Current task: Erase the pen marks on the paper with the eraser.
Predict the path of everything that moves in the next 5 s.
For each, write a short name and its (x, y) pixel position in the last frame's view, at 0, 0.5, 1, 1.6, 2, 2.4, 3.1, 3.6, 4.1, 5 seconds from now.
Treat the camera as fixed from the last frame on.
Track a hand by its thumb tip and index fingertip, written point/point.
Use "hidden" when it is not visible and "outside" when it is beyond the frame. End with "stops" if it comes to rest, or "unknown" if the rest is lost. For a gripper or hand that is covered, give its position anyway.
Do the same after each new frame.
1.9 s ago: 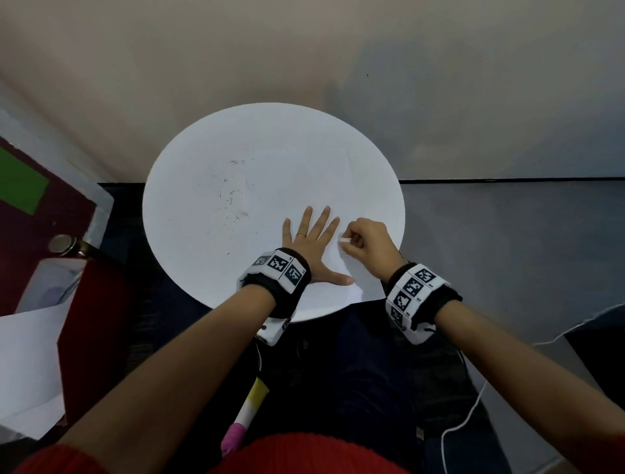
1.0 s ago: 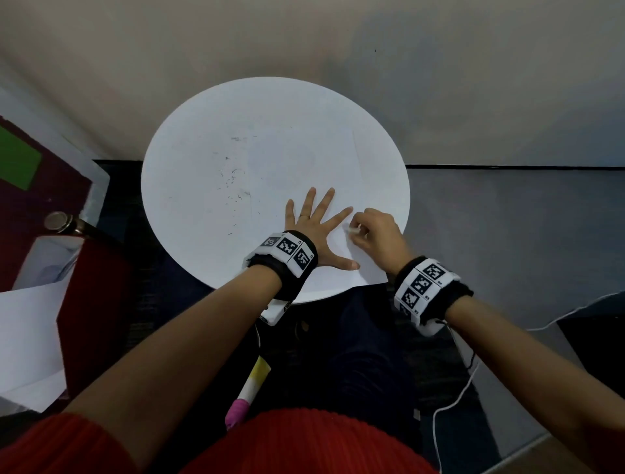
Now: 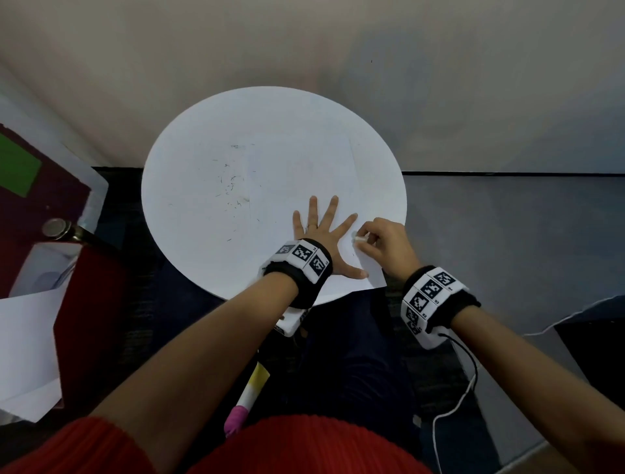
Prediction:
small white eraser: (360, 239) (365, 255) (366, 242) (367, 234) (356, 237) (354, 237) (354, 200) (354, 200) (309, 227) (290, 233)
left hand: (364, 276)/(354, 212) (366, 276)/(355, 211) (366, 277)/(355, 211) (367, 278)/(355, 210) (366, 277)/(353, 210) (365, 277)/(350, 208) (343, 256)/(321, 221) (274, 235)/(247, 205) (299, 271)/(283, 206) (303, 270)/(291, 205)
right hand: (360, 244)/(361, 243) (360, 257)/(362, 257) (364, 244)/(364, 244) (366, 238)/(366, 239) (354, 242)/(355, 242) (349, 236)/(352, 238) (354, 195)/(356, 205) (354, 197)/(356, 205) (306, 228)/(309, 231) (289, 235)/(290, 239)

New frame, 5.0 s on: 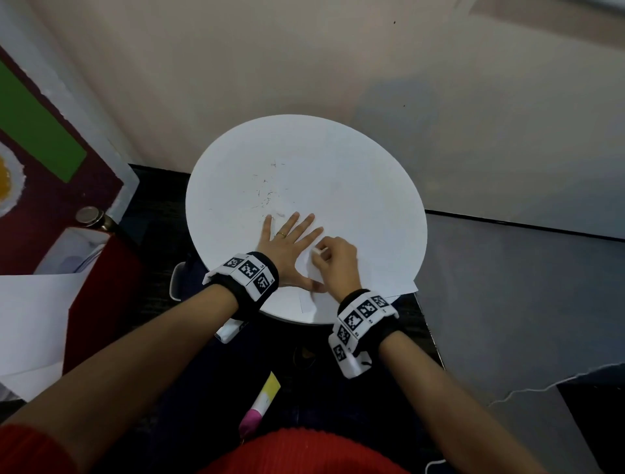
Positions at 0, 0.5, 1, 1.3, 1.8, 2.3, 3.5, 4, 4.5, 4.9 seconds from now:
small white eraser: (316, 251) (330, 256) (329, 253) (338, 251) (309, 260) (358, 232) (309, 263) (312, 269) (321, 280) (319, 276)
left hand: (325, 288)/(321, 225) (324, 291)/(320, 225) (323, 293)/(321, 227) (324, 294)/(321, 228) (321, 291)/(322, 227) (324, 292)/(317, 226) (318, 299)/(306, 231) stops
right hand: (316, 253)/(316, 256) (327, 257)/(328, 260) (329, 254)/(330, 253) (336, 254)/(338, 252) (311, 264)/(312, 263) (353, 234)/(354, 238) (307, 267)/(309, 267) (310, 273)/(310, 273) (319, 283)/(320, 284) (317, 278)/(320, 279)

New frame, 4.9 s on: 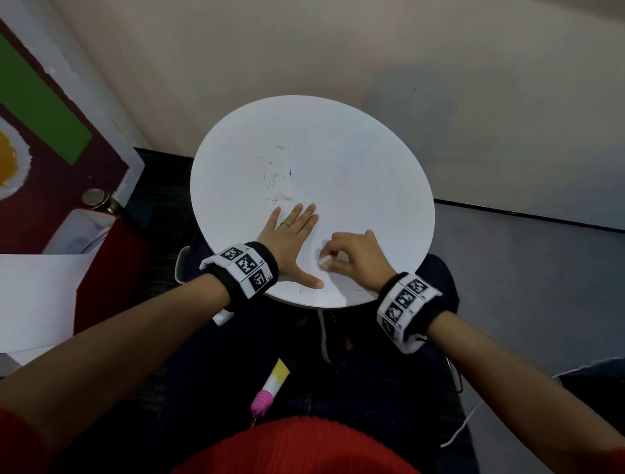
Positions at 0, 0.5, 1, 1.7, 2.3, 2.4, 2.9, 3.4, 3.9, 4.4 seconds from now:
small white eraser: (324, 260) (326, 259) (338, 274) (338, 268) (330, 261) (335, 275) (330, 250) (383, 239) (357, 239) (334, 250)
left hand: (324, 285)/(314, 212) (323, 286)/(320, 215) (322, 286)/(321, 215) (323, 288)/(322, 216) (322, 288)/(321, 216) (321, 288)/(321, 216) (322, 287)/(322, 216) (349, 299)/(347, 261) (338, 277)/(346, 213) (336, 281)/(353, 219)
right hand: (322, 261)/(325, 262) (323, 262)/(326, 261) (333, 275)/(337, 273) (335, 268)/(339, 268) (328, 266)/(330, 264) (331, 277)/(333, 274) (328, 252)/(330, 252) (378, 234)/(378, 239) (352, 241)/(354, 244) (330, 252)/(336, 255)

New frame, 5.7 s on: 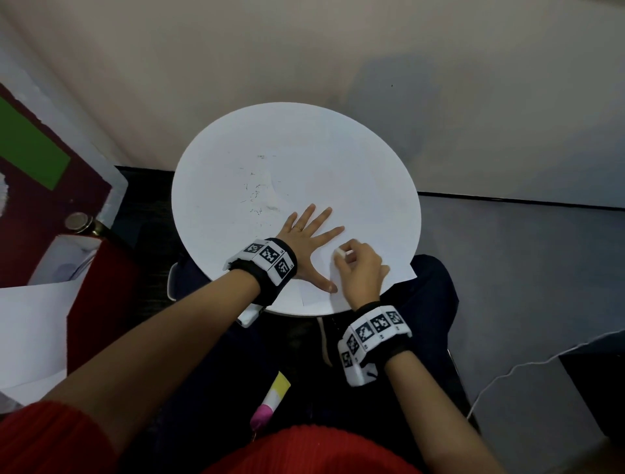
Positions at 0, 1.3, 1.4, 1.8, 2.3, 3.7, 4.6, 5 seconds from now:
small white eraser: (340, 253) (347, 263) (325, 270) (331, 267) (356, 259) (347, 270) (369, 274) (361, 264)
left hand: (331, 290)/(343, 225) (329, 296)/(343, 226) (326, 294)/(343, 225) (327, 295)/(341, 226) (329, 296)/(342, 227) (342, 298)/(355, 232) (341, 301)/(362, 244) (341, 301)/(362, 243)
right hand: (339, 253)/(340, 255) (346, 261)/(347, 264) (324, 269)/(325, 272) (331, 265)/(332, 269) (355, 257)/(355, 261) (345, 271)/(346, 272) (367, 275)/(368, 275) (361, 264)/(359, 266)

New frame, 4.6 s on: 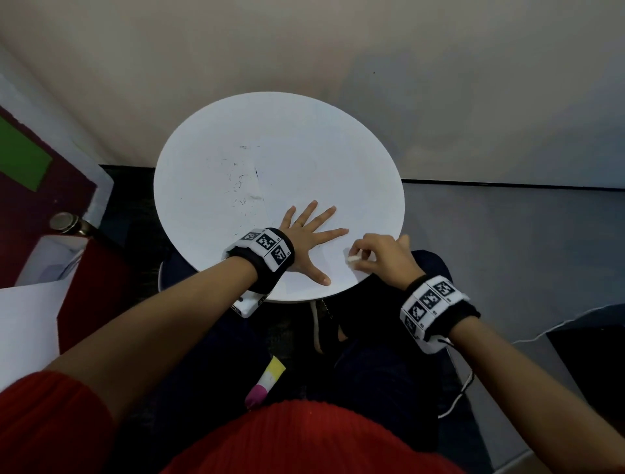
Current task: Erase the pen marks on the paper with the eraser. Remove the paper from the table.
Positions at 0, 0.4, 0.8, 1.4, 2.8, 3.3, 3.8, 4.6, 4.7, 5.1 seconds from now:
small white eraser: (353, 258) (346, 249) (331, 252) (365, 220) (372, 221) (335, 237) (327, 241) (386, 192) (386, 178) (396, 190)
white sheet of paper: (318, 203) (318, 203) (318, 203) (318, 203) (318, 203) (318, 203) (318, 203) (333, 191) (334, 185) (343, 193)
left hand: (327, 286)/(346, 229) (328, 285)/(347, 228) (327, 287)/(345, 230) (326, 285)/(344, 225) (289, 232)/(267, 205) (328, 250)/(292, 202) (335, 267)/(292, 201) (304, 231)/(283, 200) (299, 231)/(281, 201) (323, 213)/(302, 181)
right hand: (352, 259)/(353, 259) (345, 249)/(344, 251) (330, 253)/(324, 250) (359, 219)/(364, 226) (367, 216)/(369, 225) (332, 242)/(333, 240) (327, 246)/(325, 246) (381, 198)/(382, 201) (385, 184)/(386, 187) (390, 191)/(393, 193)

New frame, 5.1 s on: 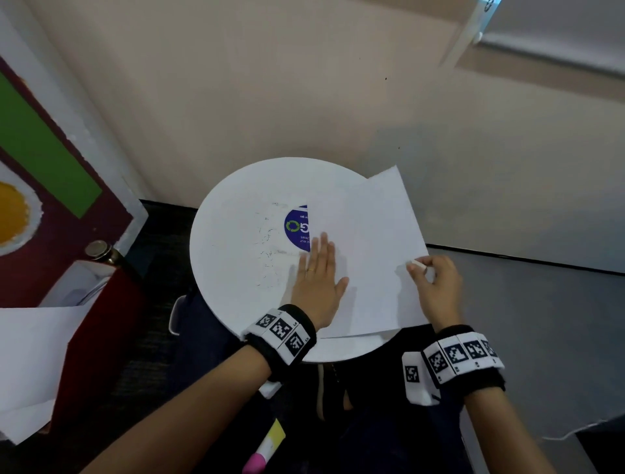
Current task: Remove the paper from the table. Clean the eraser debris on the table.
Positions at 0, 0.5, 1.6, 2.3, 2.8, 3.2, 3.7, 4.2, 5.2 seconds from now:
small white eraser: (418, 265) (415, 289) (388, 267) hidden hidden (380, 274) stops
dark eraser crumbs: (269, 237) (269, 237) (269, 237) (265, 254) (263, 248) (261, 254) (248, 249) (235, 243) (241, 257)
left hand: (344, 275)/(327, 242) (333, 244)/(312, 222) (336, 304)/(319, 270) unknown
right hand: (410, 262)/(413, 264) (408, 286)/(412, 287) (384, 270)/(386, 266) (259, 240)/(261, 212) (238, 216)/(238, 195) (254, 227)/(245, 205) (220, 277)/(205, 254) (222, 264)/(235, 240) (260, 293)/(295, 277)

